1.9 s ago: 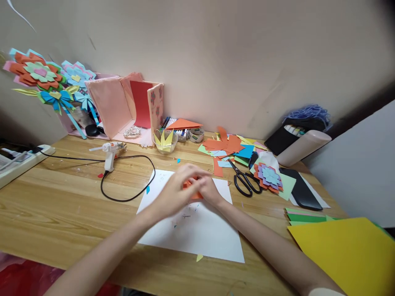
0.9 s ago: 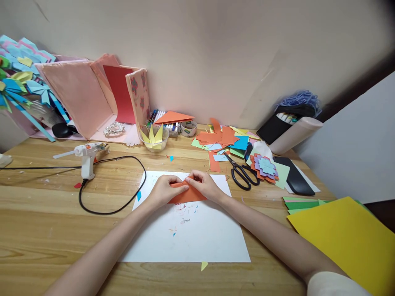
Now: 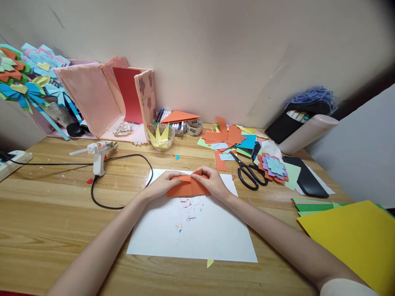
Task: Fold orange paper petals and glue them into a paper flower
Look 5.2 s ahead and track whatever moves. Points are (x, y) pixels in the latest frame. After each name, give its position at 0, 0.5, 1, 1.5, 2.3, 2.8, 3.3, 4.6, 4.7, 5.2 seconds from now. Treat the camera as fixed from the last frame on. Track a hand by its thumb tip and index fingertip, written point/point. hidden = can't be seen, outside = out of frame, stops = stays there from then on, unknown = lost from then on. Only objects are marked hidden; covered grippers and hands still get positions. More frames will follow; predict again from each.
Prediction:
folded orange paper petal: (188, 187) (190, 187) (191, 190) (191, 189) (190, 190) (187, 190) (186, 193) (189, 196) (188, 196) (184, 195)
left hand: (184, 181)/(194, 179) (189, 177)/(190, 182) (191, 180)/(188, 187) (192, 180)/(189, 185) (192, 180)/(190, 184) (191, 177)/(189, 181) (189, 176)/(189, 182) (192, 181)/(191, 186) (191, 180)/(190, 185) (187, 177)/(185, 181)

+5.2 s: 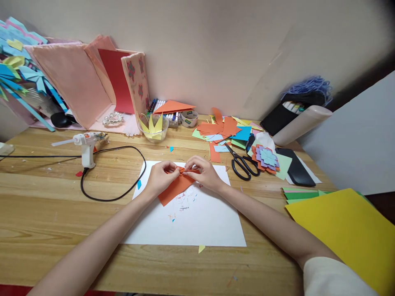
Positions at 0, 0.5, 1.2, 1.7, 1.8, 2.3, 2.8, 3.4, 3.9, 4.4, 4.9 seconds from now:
folded orange paper petal: (177, 187) (180, 187) (180, 189) (182, 179) (183, 176) (187, 183) (187, 183) (188, 184) (188, 187) (190, 189) (190, 190)
left hand: (180, 169)/(179, 172) (183, 170)/(183, 173) (183, 168)/(183, 175) (184, 172)/(183, 168) (182, 170)/(182, 165) (187, 176)/(185, 168) (183, 171)/(182, 180) (182, 173)/(183, 174) (184, 174)/(184, 177) (185, 175)/(182, 183) (185, 177)/(182, 183)

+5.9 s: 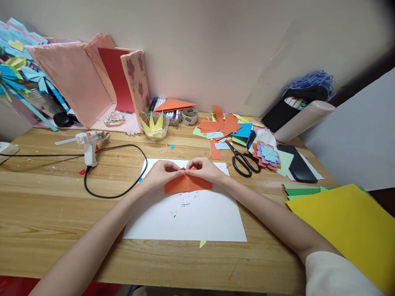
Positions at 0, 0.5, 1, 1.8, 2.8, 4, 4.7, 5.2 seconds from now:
folded orange paper petal: (188, 183) (189, 184) (189, 185) (186, 179) (188, 183) (182, 177) (180, 180) (180, 183)
left hand: (185, 172)/(183, 175) (185, 174)/(185, 178) (186, 174)/(185, 179) (186, 167)/(187, 171) (186, 167)/(188, 170) (182, 164)/(183, 162) (185, 169)/(180, 160) (186, 169)/(180, 162)
right hand: (185, 172)/(187, 173) (185, 171)/(185, 173) (185, 170)/(186, 173) (189, 161)/(188, 162) (188, 164)/(185, 165) (193, 161)/(183, 161) (185, 171)/(190, 173) (186, 168)/(189, 174)

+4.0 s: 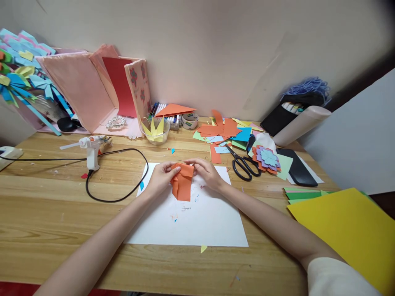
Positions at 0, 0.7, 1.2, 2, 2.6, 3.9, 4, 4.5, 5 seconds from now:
folded orange paper petal: (183, 181) (181, 184) (181, 187) (180, 188) (179, 185) (179, 160) (182, 162) (186, 169) (183, 171)
left hand: (183, 167)/(183, 166) (186, 173)/(181, 164) (187, 173)/(180, 165) (187, 173)/(180, 176) (185, 169)/(182, 169) (173, 159)/(174, 159) (177, 162)/(176, 159) (185, 167)/(187, 173) (183, 166)/(185, 168)
right hand: (194, 165)/(184, 164) (186, 175)/(191, 177) (187, 172)/(190, 178) (189, 169)/(195, 179) (186, 171)/(193, 180) (192, 166)/(184, 175) (189, 167)/(186, 173) (195, 163)/(186, 157) (193, 168)/(181, 159)

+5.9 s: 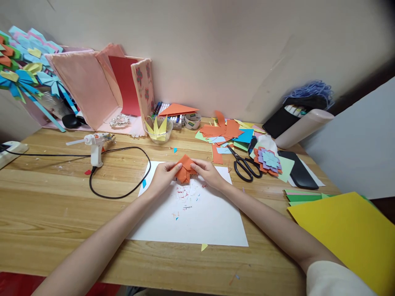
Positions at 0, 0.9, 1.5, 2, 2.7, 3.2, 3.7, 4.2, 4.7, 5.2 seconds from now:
folded orange paper petal: (185, 169) (187, 171) (189, 174) (188, 175) (188, 177) (190, 179) (187, 177) (190, 183) (187, 179) (182, 174)
left hand: (184, 165)/(186, 168) (185, 167)/(189, 171) (189, 170)/(191, 174) (190, 170)/(191, 177) (189, 171)/(184, 183) (188, 172)/(183, 185) (186, 171)/(182, 182) (188, 177)/(183, 188) (186, 173)/(182, 184) (188, 171)/(183, 176)
right hand: (192, 165)/(184, 159) (191, 167)/(186, 167) (192, 164)/(193, 172) (191, 167)/(192, 170) (192, 165)/(193, 171) (193, 165)/(195, 171) (190, 170)/(193, 179) (191, 171)/(194, 181) (189, 179)/(191, 184) (188, 178)/(188, 181)

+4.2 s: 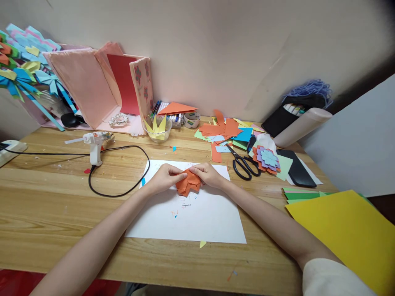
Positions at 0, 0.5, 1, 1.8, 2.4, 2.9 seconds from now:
folded orange paper petal: (188, 182) (186, 178) (181, 172) (184, 170) (185, 156) (100, 161)
left hand: (187, 176)/(181, 186) (185, 172)/(180, 183) (187, 170)/(181, 174) (179, 172)/(185, 171) (180, 154)/(189, 162) (93, 165)/(98, 164)
right hand: (189, 169)/(193, 180) (187, 177)/(189, 182) (186, 176)/(187, 180) (194, 162)/(190, 170) (193, 163)/(190, 165) (145, 163)/(142, 162)

